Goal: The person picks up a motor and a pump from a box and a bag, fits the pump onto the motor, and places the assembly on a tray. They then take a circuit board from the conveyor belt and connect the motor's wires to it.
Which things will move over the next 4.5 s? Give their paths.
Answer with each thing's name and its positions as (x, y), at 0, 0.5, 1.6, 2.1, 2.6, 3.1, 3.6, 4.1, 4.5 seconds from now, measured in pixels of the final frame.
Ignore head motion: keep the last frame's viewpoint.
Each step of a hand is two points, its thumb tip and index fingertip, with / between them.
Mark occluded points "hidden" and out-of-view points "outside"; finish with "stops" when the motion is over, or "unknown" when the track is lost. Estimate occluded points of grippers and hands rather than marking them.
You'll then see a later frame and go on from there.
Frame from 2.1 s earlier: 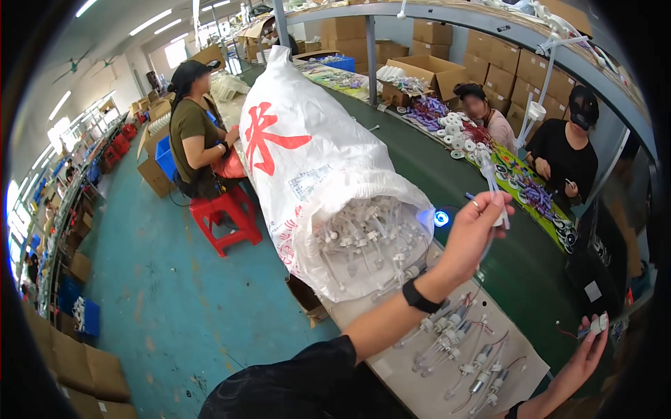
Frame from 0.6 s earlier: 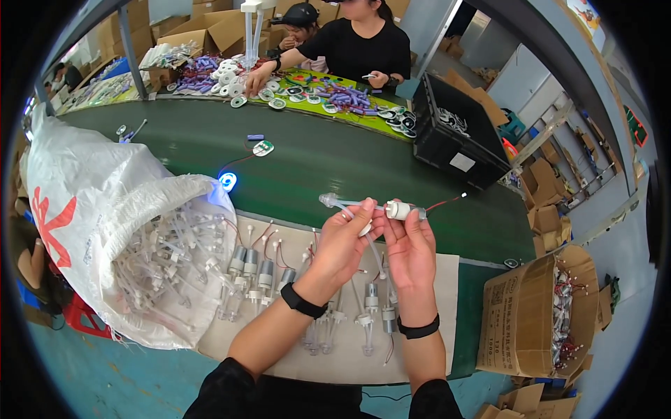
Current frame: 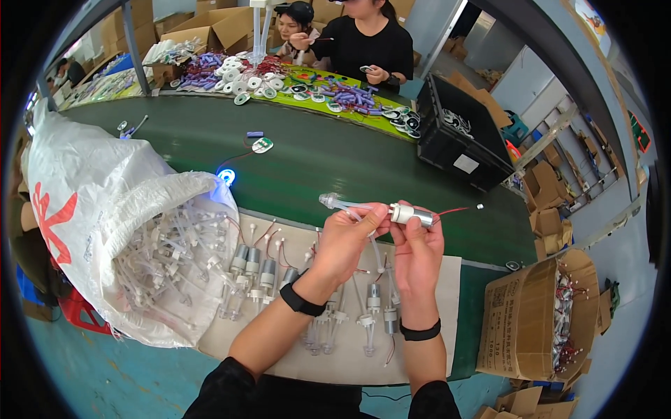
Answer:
silver pump motor with red wires: (413, 216) (428, 216) (486, 246) (480, 252) (485, 226) (466, 230) (448, 234) (430, 238) (429, 240)
clear tubing with white fitting: (362, 220) (369, 214) (458, 272) (459, 272) (454, 259) (434, 270) (445, 259) (436, 258) (432, 263)
circuit board with battery and blue light: (262, 146) (262, 146) hidden (233, 142) (341, 158) (397, 188) (407, 193) stops
left hand: (379, 206)/(388, 208) (398, 209)/(407, 211) (269, 162)/(260, 160) (242, 147)/(230, 140) (352, 164)/(340, 153) (407, 181)/(404, 181) (421, 189)/(418, 192) (422, 197)/(417, 199) (423, 199)/(412, 200)
right hand: (417, 219)/(416, 208) (435, 221)/(431, 207) (491, 245)/(491, 231) (482, 253)/(483, 239) (485, 220)/(489, 203) (445, 205)/(439, 204) (449, 203)/(446, 196) (430, 206)/(431, 198) (425, 204)/(427, 202)

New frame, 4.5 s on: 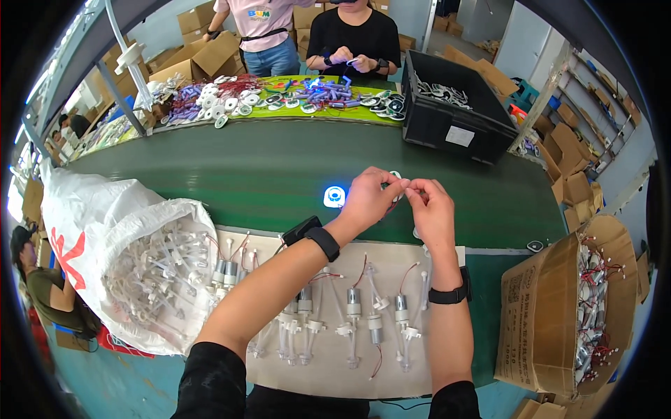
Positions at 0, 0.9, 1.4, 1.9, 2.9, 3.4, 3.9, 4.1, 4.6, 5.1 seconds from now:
silver pump motor with red wires: (419, 230) (418, 234) hidden hidden hidden hidden hidden hidden (379, 189) (337, 176)
clear tubing with white fitting: (426, 257) hidden hidden hidden hidden hidden hidden hidden (394, 237) (358, 212)
circuit board with battery and blue light: (395, 184) (391, 181) (395, 186) (398, 187) (383, 187) (384, 187) (382, 188) (380, 190) (365, 144) (310, 159)
left hand: (403, 184)/(395, 187) (385, 177)/(385, 166) (386, 184)/(388, 172) (388, 183)/(390, 171) (381, 182)/(382, 169) (394, 182)/(396, 167) (386, 185)/(389, 170) (385, 186)/(388, 172) (367, 137)/(370, 129) (314, 125)/(312, 121)
right hand: (407, 189)/(410, 186) (404, 190)/(405, 186) (401, 195)/(402, 189) (406, 193)/(406, 187) (398, 191)/(399, 187) (410, 190)/(408, 184) (399, 194)/(397, 189) (398, 194)/(396, 189) (433, 180)/(433, 169) (475, 189)/(471, 176)

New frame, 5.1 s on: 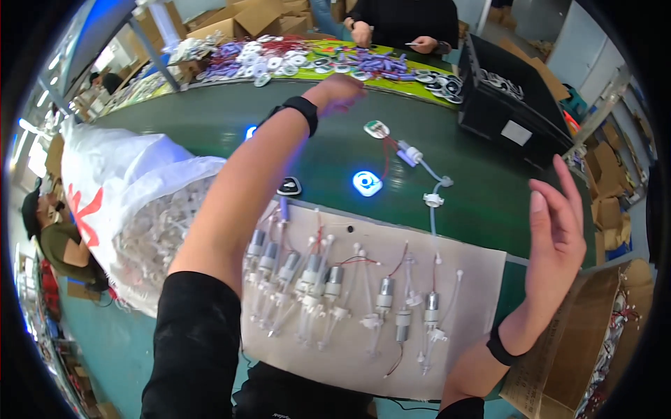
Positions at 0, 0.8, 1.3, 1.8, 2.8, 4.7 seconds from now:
circuit board with battery and blue light: (288, 186) (280, 187) (295, 157) (318, 142) (321, 129) (274, 175)
left hand: (365, 94)/(361, 90) (266, 190)/(287, 181) (290, 154)/(296, 152) (310, 135)/(316, 137) (311, 124)/(319, 126) (272, 180)/(286, 180)
right hand: (538, 198)/(536, 183) (544, 217)/(535, 205) (542, 219)/(536, 205) (542, 225)/(536, 214) (532, 231)/(528, 220) (433, 304)/(449, 295)

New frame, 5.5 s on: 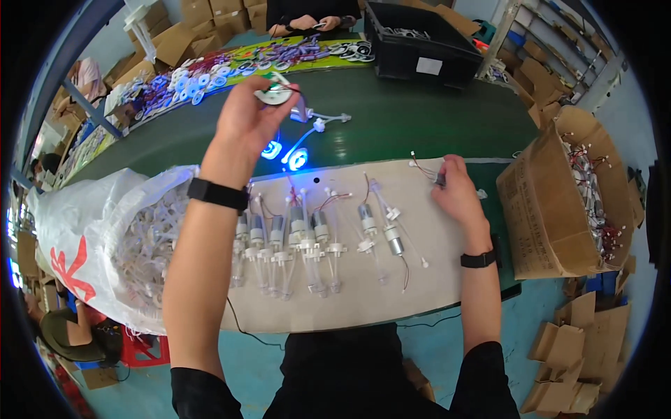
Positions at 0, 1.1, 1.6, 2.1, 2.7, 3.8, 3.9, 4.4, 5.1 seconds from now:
circuit board with battery and blue light: (273, 90) (358, 76) (344, 113) (338, 125) (341, 126) (349, 122) stops
pump motor with attached clear tubing: (440, 180) (440, 135) (425, 135) (410, 136) (408, 136) hidden hidden hidden hidden
left hand: (267, 81)/(275, 82) (352, 63)/(360, 66) (343, 102)/(345, 100) (337, 116)/(339, 114) (341, 117)/(343, 114) (347, 118)/(345, 106) stops
right hand: (442, 188)/(444, 174) (441, 118)/(440, 116) (393, 100)/(394, 98) (357, 120)/(357, 116) (360, 117)/(360, 116) (363, 119)/(360, 116) (362, 120)/(359, 117) (363, 118)/(361, 115) (366, 115)/(363, 112)

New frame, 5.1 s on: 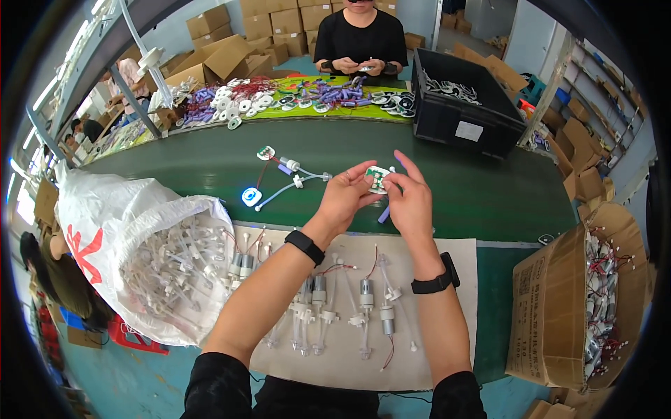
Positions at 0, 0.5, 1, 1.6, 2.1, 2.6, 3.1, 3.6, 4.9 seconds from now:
circuit board with battery and blue light: (379, 179) (377, 180) (376, 173) (217, 168) stops
pump motor with attached clear tubing: hidden hidden (390, 210) (253, 158) stops
left hand: (372, 178)/(375, 165) (372, 180)/(375, 166) (368, 165)/(371, 154) (179, 137)/(175, 127) (208, 330)/(209, 318) (217, 314)/(205, 295) (223, 318)/(213, 300) (226, 318)/(219, 301) (195, 289)/(199, 268)
right hand: (389, 184)/(387, 180) (387, 186)/(385, 184) (402, 176)/(402, 168) (487, 175)/(487, 168) (431, 275)/(433, 265) (529, 357)/(535, 345) (600, 301)/(603, 301) (592, 301)/(599, 295) (543, 200)/(540, 171)

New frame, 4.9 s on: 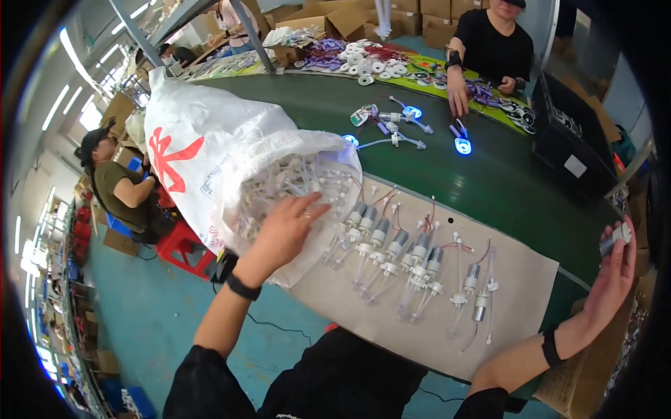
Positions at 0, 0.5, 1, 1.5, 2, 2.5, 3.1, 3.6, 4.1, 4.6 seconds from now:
silver pump motor with red wires: (615, 239) (600, 218) (529, 191) (502, 193) (499, 194) (501, 197) (507, 193) (486, 172) (530, 185) (563, 199)
clear tubing with white fitting: hidden (352, 124) (471, 169) (466, 164) (468, 168) (464, 173) (475, 179) (454, 165) (493, 204) (547, 222)
left hand: (305, 225)/(321, 205) (364, 146)/(372, 128) (466, 155)/(481, 157) (476, 161)/(479, 167) (477, 163)/(481, 172) (483, 172)/(485, 176) (493, 180)/(495, 180) (465, 162)/(464, 153) (490, 190)/(493, 193) (402, 128)/(387, 128)
right hand: (622, 242)/(625, 220) (609, 217)/(606, 194) (524, 200)/(526, 178) (495, 200)/(500, 179) (493, 201)/(497, 180) (493, 203)/(500, 180) (499, 201)/(508, 177) (528, 185)/(513, 174) (570, 173)/(565, 165) (584, 170)/(578, 162)

